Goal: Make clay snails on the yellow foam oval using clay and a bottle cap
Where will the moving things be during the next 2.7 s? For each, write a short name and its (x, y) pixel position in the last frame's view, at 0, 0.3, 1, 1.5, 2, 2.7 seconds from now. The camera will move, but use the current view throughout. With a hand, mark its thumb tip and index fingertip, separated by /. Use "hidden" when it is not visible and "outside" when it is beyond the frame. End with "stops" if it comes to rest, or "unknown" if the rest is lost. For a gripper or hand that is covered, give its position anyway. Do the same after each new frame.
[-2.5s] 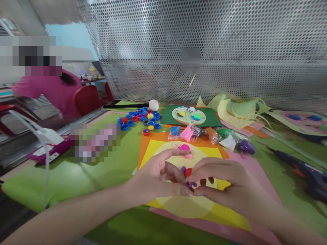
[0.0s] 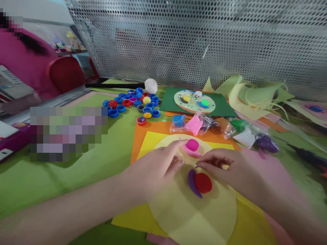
purple clay snail with red bottle cap shell: (201, 183) (201, 183) (200, 183) (204, 184) (202, 176) (200, 188)
small purple clay piece: (197, 166) (198, 166) (203, 168) (209, 171) (208, 163) (203, 170)
left hand: (182, 159)/(188, 142) (185, 166)/(192, 141) (201, 188)/(191, 143) (204, 183)/(187, 136) (201, 176)/(184, 136) (201, 171)/(191, 141)
right hand: (200, 163)/(198, 167) (201, 164)/(199, 168) (207, 165)/(204, 170) (213, 166)/(210, 171) (211, 180)/(205, 161) (211, 184)/(209, 157)

